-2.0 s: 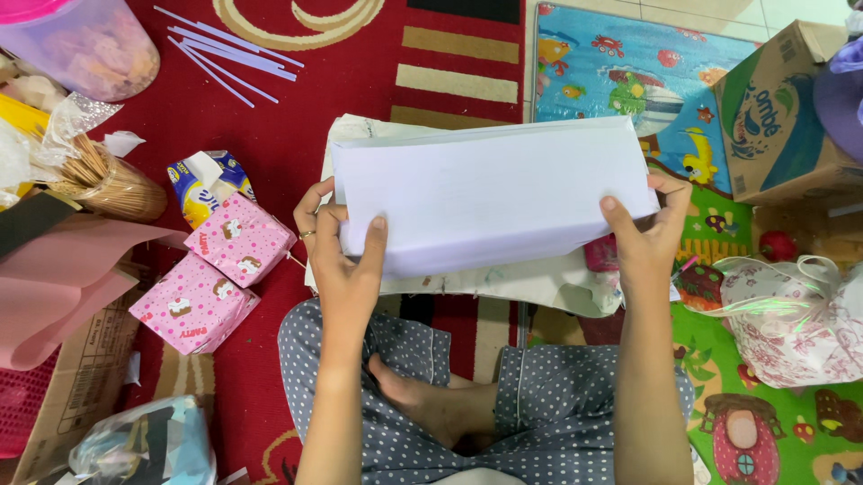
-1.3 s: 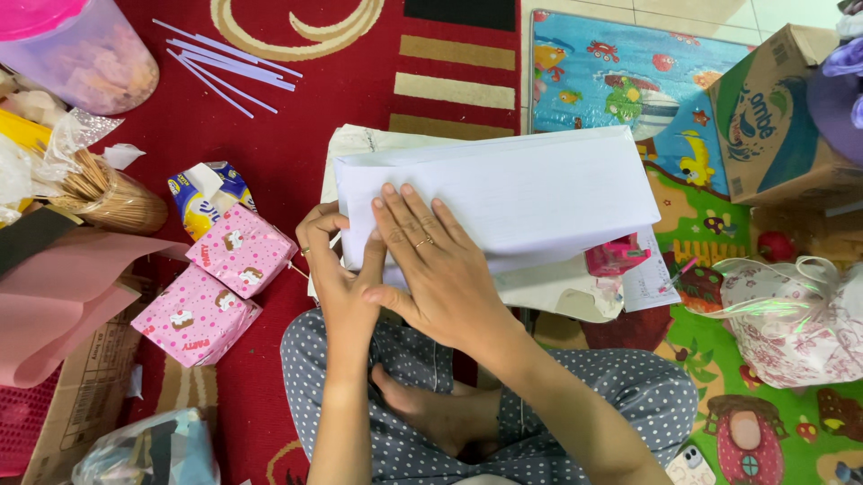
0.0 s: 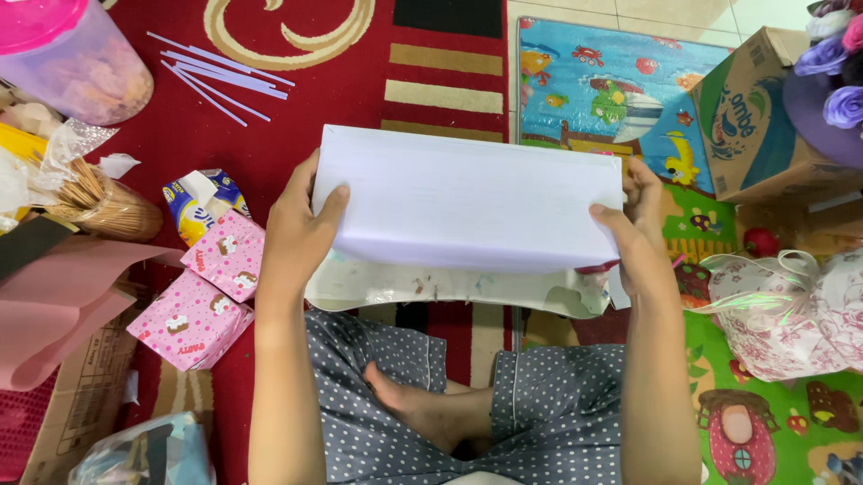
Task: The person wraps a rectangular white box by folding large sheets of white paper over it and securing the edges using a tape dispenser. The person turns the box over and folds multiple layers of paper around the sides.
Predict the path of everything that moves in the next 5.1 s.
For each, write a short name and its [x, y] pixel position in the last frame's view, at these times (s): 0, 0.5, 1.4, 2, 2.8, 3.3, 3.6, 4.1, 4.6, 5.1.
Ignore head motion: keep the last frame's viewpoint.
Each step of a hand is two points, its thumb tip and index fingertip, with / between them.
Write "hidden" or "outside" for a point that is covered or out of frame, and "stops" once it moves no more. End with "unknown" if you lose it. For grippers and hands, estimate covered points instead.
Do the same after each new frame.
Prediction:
white paper-wrapped box: [469, 197] [466, 194] [466, 160] [463, 155] [464, 155] [464, 153] [462, 156] [458, 158] [451, 153] [446, 155]
left hand: [345, 189]/[324, 149] [488, 290]/[423, 245] [501, 205]/[485, 163] [512, 227]/[504, 179] [548, 242]/[506, 183] [548, 242]/[507, 183] [547, 245]/[506, 184] [547, 241]/[546, 215] [547, 238]/[545, 209] [543, 240]/[553, 210]
right hand: [596, 205]/[629, 162] [591, 201]/[599, 145] [525, 240]/[579, 221] [640, 267]/[638, 258] [623, 260]/[627, 275] [623, 265]/[626, 279] [637, 270]/[634, 279] [592, 227]/[586, 234] [569, 220]/[564, 233] [569, 226]/[563, 240]

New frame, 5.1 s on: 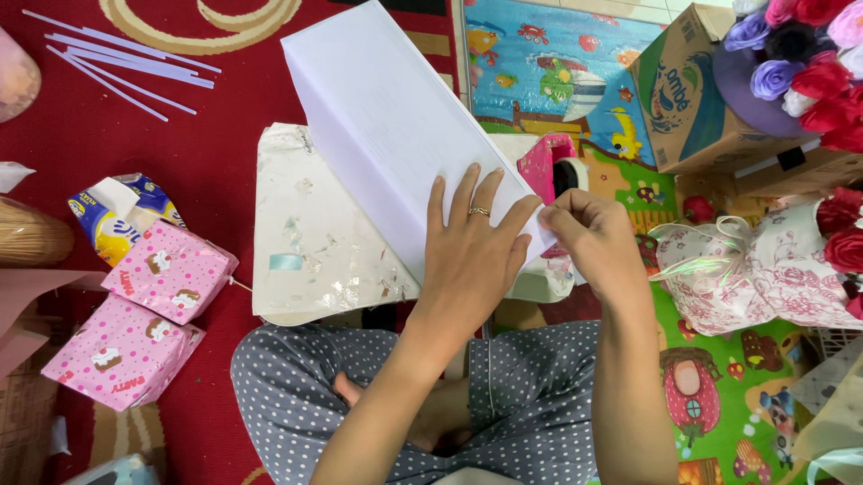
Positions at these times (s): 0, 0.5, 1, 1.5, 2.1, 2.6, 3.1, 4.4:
white paper-wrapped box: [411, 145] [413, 145] [416, 145] [419, 147] [423, 150] [428, 158] [434, 164] [509, 100]
left hand: [523, 231]/[531, 200] [527, 234]/[529, 212] [527, 231]/[531, 211] [527, 231]/[533, 211] [527, 225]/[504, 175] [423, 103]/[390, 59] [349, 26]/[320, 19] [546, 28]/outside
right hand: [546, 214]/[541, 230] [548, 220]/[557, 239] [548, 217]/[579, 250] [547, 227]/[569, 252] [556, 223]/[566, 220] [550, 220]/[547, 206] [553, 224]/[518, 241] [626, 237]/[620, 224]

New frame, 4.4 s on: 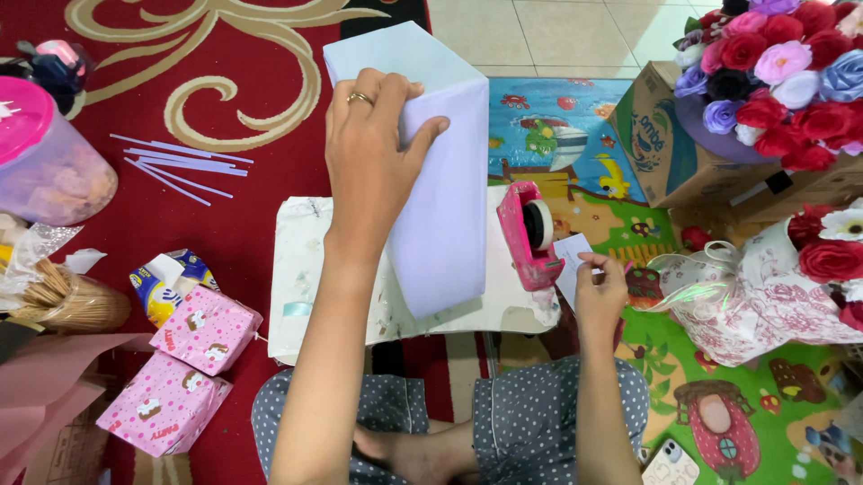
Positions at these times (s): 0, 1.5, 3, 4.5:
white paper-wrapped box: [425, 168] [423, 176] [435, 196] [387, 190]
left hand: [443, 119]/[412, 98] [453, 136]/[421, 116] [473, 181]/[441, 159] [409, 162]/[365, 148]
right hand: [588, 268]/[580, 257] [554, 280]/[560, 277] [502, 194]/[503, 203] [469, 234]/[490, 242]

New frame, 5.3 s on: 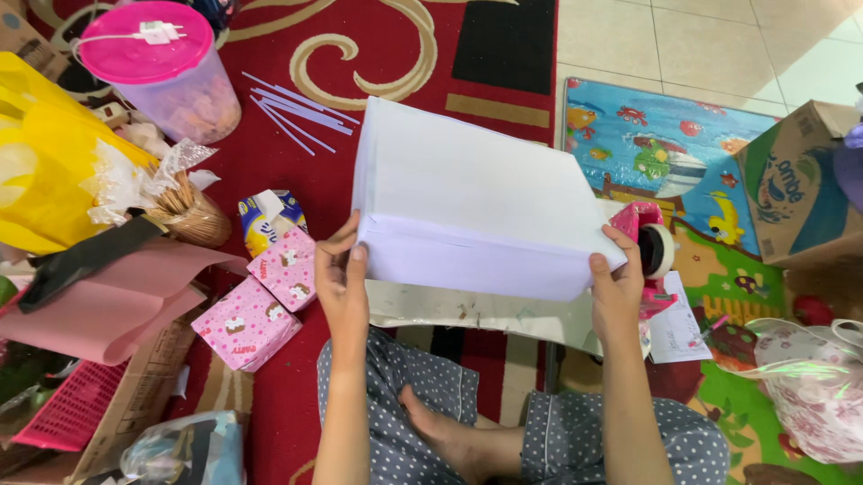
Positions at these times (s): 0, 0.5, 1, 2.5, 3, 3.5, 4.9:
white paper-wrapped box: [479, 202] [505, 220] [510, 222] [506, 224] [507, 226] [503, 226] [502, 244]
left hand: [358, 246]/[356, 246] [390, 266]/[389, 246] [487, 240]/[460, 207] [484, 200]/[467, 158] [493, 195]/[482, 165] [453, 212]/[438, 181] [423, 260]/[397, 220]
right hand: [596, 253]/[611, 231] [591, 276]/[588, 257] [514, 252]/[523, 216] [514, 199]/[529, 167] [501, 199]/[514, 166] [541, 208]/[565, 178] [554, 247]/[564, 217]

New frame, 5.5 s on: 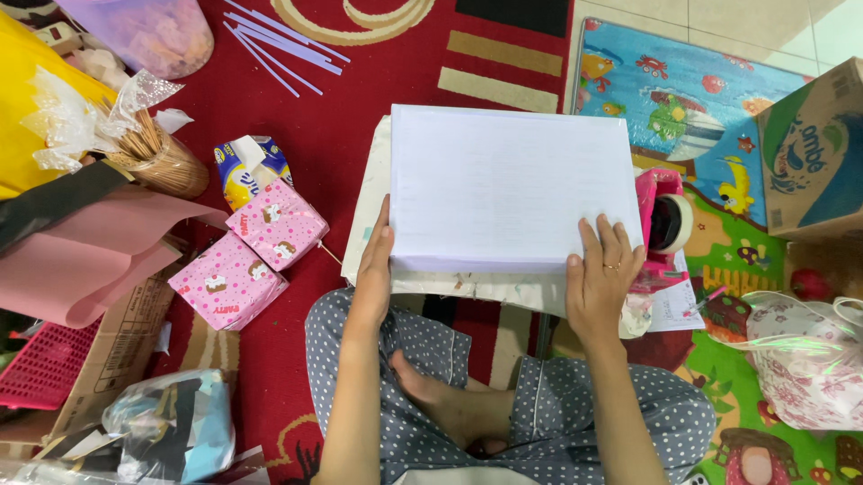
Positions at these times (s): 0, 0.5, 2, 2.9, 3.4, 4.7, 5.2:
white paper-wrapped box: [512, 189] [514, 192] [518, 201] [501, 179] [484, 211] stops
left hand: [386, 227]/[385, 199] [393, 231]/[388, 202] [408, 216]/[403, 200] [399, 280]/[373, 247] [333, 313]/[301, 294] [257, 443]/[187, 425] outside
right hand: [573, 256]/[580, 225] [576, 254]/[587, 223] [533, 304]/[526, 271] [547, 258]/[559, 222] [314, 300]/[304, 244] [306, 364]/[285, 332] outside

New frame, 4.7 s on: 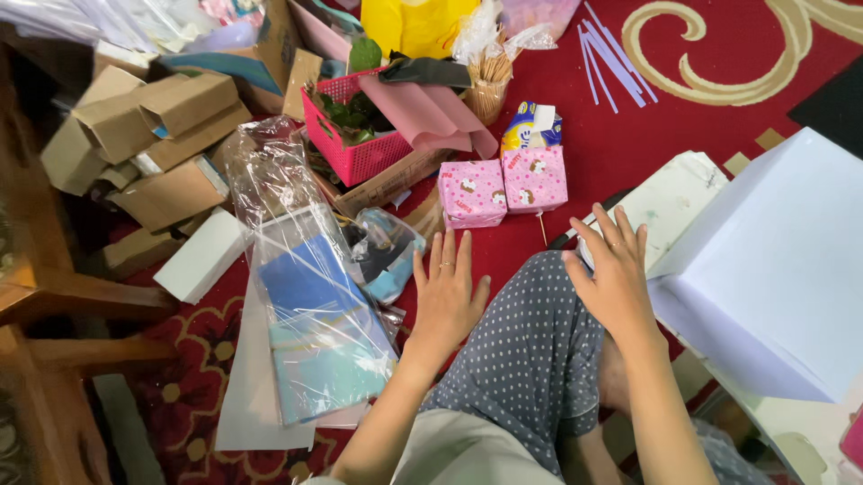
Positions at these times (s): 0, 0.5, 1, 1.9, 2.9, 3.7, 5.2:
stack of white paper sheets: hidden outside outside outside outside [230, 314] [509, 129]
left hand: [487, 282]/[467, 234] [427, 359]/[370, 324] outside outside outside outside [503, 126]/[486, 105]
right hand: [566, 255]/[572, 223] [496, 313]/[482, 274] [309, 445]/[277, 422] outside outside [267, 348]/[279, 305] [600, 276]/[582, 258]

